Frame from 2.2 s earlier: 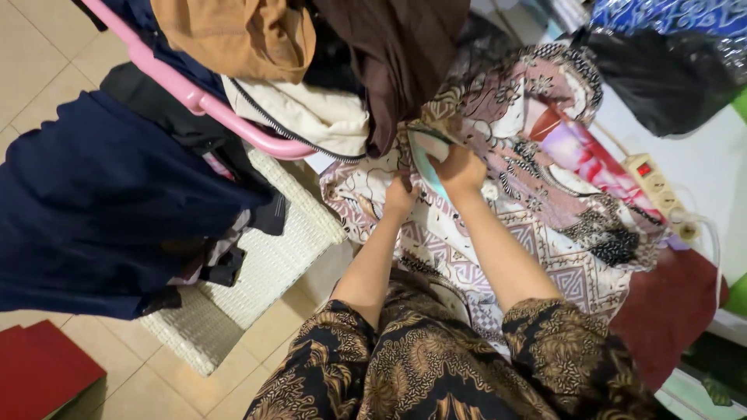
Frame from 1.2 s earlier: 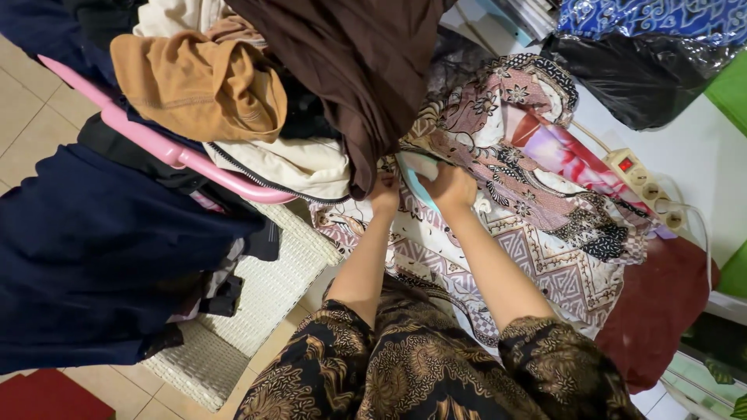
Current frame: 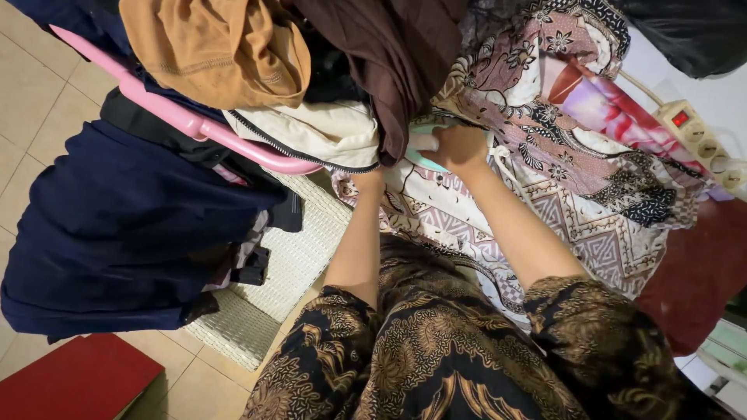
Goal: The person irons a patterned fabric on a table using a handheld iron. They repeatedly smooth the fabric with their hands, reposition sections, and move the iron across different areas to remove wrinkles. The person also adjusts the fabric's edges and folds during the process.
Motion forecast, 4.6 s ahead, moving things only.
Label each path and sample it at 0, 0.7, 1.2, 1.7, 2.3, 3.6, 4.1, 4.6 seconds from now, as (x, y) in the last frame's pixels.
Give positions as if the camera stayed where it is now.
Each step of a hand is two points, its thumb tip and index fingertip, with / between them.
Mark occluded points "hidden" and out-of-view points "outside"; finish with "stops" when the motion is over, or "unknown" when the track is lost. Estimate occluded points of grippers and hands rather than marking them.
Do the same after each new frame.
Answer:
teal and white iron: (444, 147) (463, 150) (478, 145) (480, 141) (478, 142) (537, 205) (496, 167) (506, 144)
pink and cream patterned batik shirt: (511, 177) (521, 179) (536, 187) (535, 193) (548, 191) (536, 209) (533, 208) (548, 200)
left hand: (380, 157)/(363, 152) (432, 134)/(432, 122) (442, 151)/(434, 115) (445, 147)/(436, 123) (444, 144)/(432, 109) (471, 155)/(499, 135) (454, 170)/(468, 141) (451, 180)/(457, 158)
right hand: (420, 154)/(438, 140) (442, 147)/(464, 138) (464, 133)/(486, 135) (463, 127)/(484, 128) (464, 124)/(484, 126) (527, 191)/(546, 199) (484, 162)/(498, 161) (489, 143)/(503, 144)

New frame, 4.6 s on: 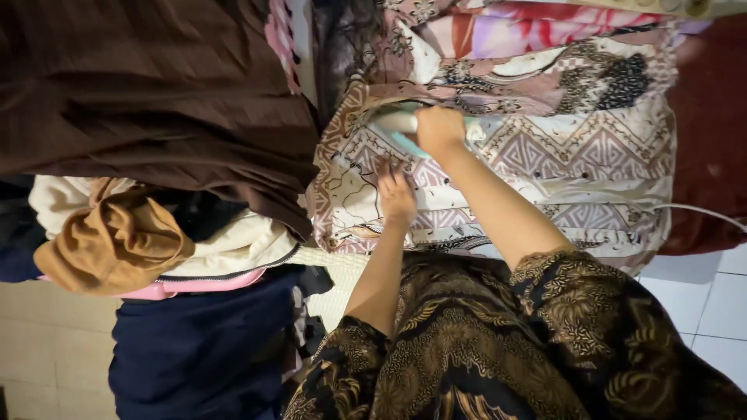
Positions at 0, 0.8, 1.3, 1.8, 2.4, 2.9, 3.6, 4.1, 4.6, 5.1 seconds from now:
teal and white iron: (423, 128) (470, 149) (517, 151) (531, 143) (468, 153) (454, 150) (482, 139) (477, 147) (466, 144) (467, 147)
pink and cream patterned batik shirt: (490, 146) (466, 154) (448, 162) (470, 154) (482, 149) (473, 142) stops
left hand: (409, 181)/(399, 162) (429, 188)/(421, 185) (442, 192)/(448, 195) (443, 188)/(445, 192) (411, 184)/(393, 192) (428, 184)/(406, 187) (440, 183)/(408, 177) (422, 185)/(394, 185) (422, 184)/(402, 190) (425, 182)/(407, 188)
right hand: (409, 138)/(421, 129) (456, 164)/(468, 149) (495, 161)/(506, 149) (509, 151)/(523, 141) (453, 168)/(461, 153) (437, 165)/(446, 146) (471, 159)/(480, 138) (478, 164)/(475, 153) (458, 162)/(455, 157) (464, 166)/(462, 164)

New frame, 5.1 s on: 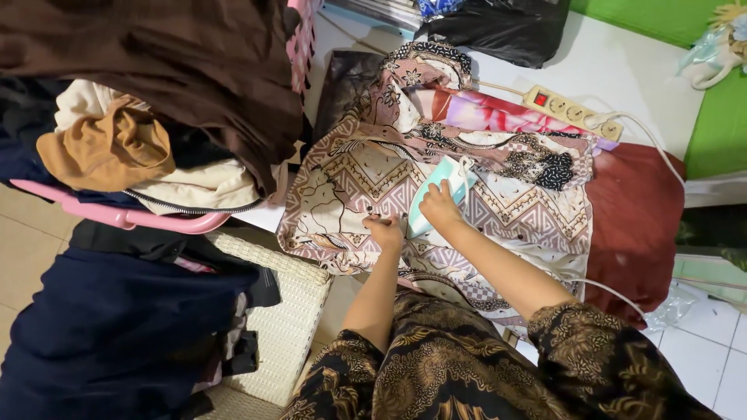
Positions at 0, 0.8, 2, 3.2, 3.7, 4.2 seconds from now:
teal and white iron: (438, 194) (447, 187) (419, 176) (411, 188) (488, 189) (504, 212)
pink and cream patterned batik shirt: (441, 190) (439, 190) (434, 190) (454, 193) stops
left hand: (395, 216)/(378, 216) (396, 218)/(380, 220) (362, 213)/(346, 218) (370, 212)/(355, 212) (369, 217)/(354, 215) (409, 220)/(406, 213)
right hand: (432, 209)/(430, 207) (444, 198)/(439, 197) (414, 183)/(410, 183) (405, 201)/(405, 198) (477, 198)/(484, 184) (491, 200)/(508, 194)

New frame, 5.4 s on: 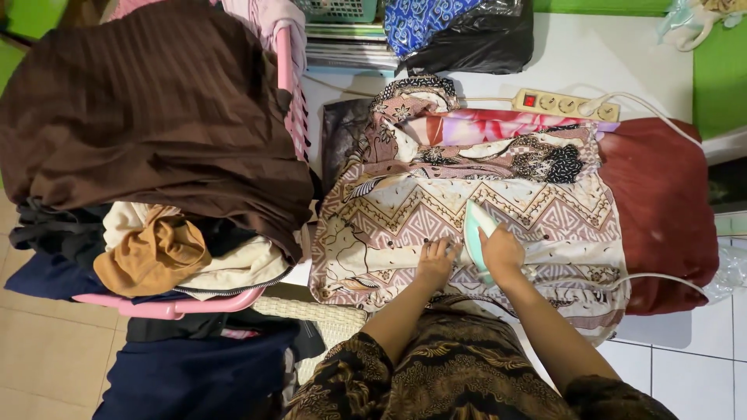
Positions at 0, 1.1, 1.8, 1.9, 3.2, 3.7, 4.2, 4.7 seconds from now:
teal and white iron: (488, 241) (483, 215) (498, 202) (492, 191) (434, 189) (562, 210) (545, 203) (569, 188)
pink and cream patterned batik shirt: (465, 212) (479, 219) (490, 214) (489, 211) (481, 201) (481, 201) (476, 206) (481, 200)
left hand: (437, 268)/(459, 244) (444, 225)/(445, 205) (430, 189)/(438, 155) (437, 199)/(432, 172) (419, 198)/(399, 182) (456, 226)/(442, 199) (519, 183)/(520, 167) (514, 163)/(519, 142)
right hand: (478, 230)/(500, 234) (474, 202)/(493, 200) (481, 198)/(494, 189) (477, 183)/(494, 180) (416, 193)/(427, 182) (551, 195)/(573, 199) (526, 191)/(542, 188) (562, 175)/(581, 176)

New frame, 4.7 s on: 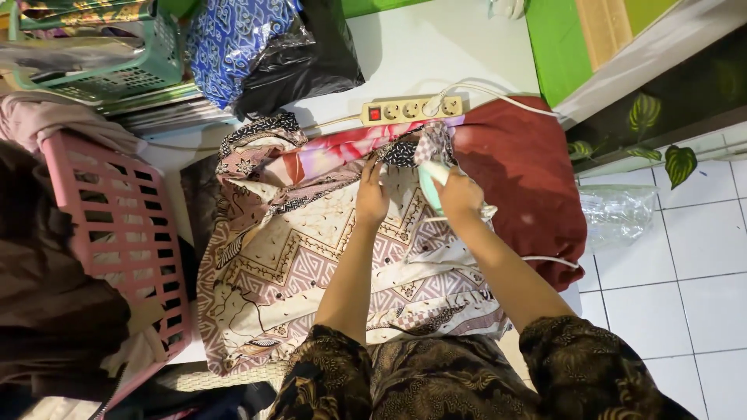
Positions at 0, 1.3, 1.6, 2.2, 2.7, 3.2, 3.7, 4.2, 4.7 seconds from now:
teal and white iron: (445, 190) (465, 170) (464, 173) (453, 191) (434, 206) (444, 223) (459, 213) (441, 197) (424, 213)
pink and cream patterned batik shirt: (341, 247) (344, 235) (344, 235) (344, 235) (323, 231) (324, 236) (339, 235) (323, 236) (327, 239)
left hand: (382, 184)/(380, 162) (458, 263)/(461, 227) (472, 264)/(472, 232) (473, 249)/(469, 234) (492, 258)/(493, 250) (412, 259)/(411, 251) (437, 264)/(434, 255) (521, 252)/(502, 239) (517, 254)/(509, 248)
right hand: (433, 180)/(453, 175) (456, 160)/(476, 161) (457, 161)/(478, 162) (436, 195)/(447, 176) (423, 219)/(426, 200) (435, 228)/(440, 214) (445, 213)/(457, 199) (431, 210)/(439, 192) (415, 225)/(419, 208)

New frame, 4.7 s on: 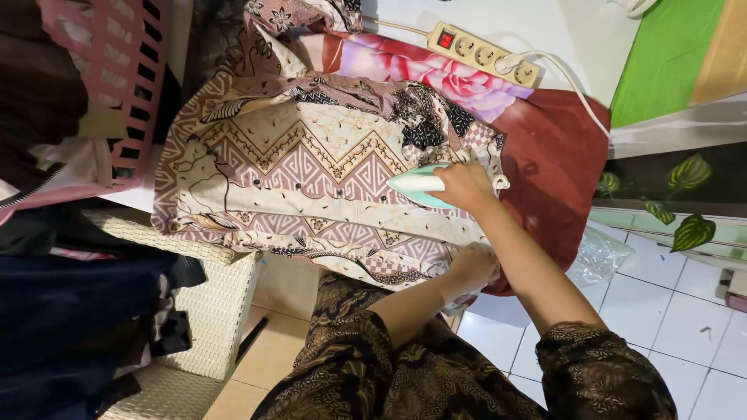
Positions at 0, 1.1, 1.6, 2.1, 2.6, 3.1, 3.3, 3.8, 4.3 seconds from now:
teal and white iron: (441, 187) (455, 190) (426, 166) (440, 169) (425, 173) (420, 178) (416, 184) (445, 171) (462, 205)
left hand: (494, 268)/(490, 259) (439, 243)/(431, 222) (409, 243)/(410, 225) (400, 242)/(407, 226) (393, 247)/(409, 227) (398, 247)/(408, 232) (399, 245)/(405, 233) (404, 242)/(413, 231) (405, 247)/(418, 226)
right hand: (427, 193)/(439, 180) (440, 192)/(456, 180) (394, 177)/(414, 157) (429, 205)/(432, 183) (416, 188)/(414, 192) (413, 193)/(411, 196) (412, 199)/(411, 202) (438, 183)/(434, 184) (446, 210)/(459, 198)

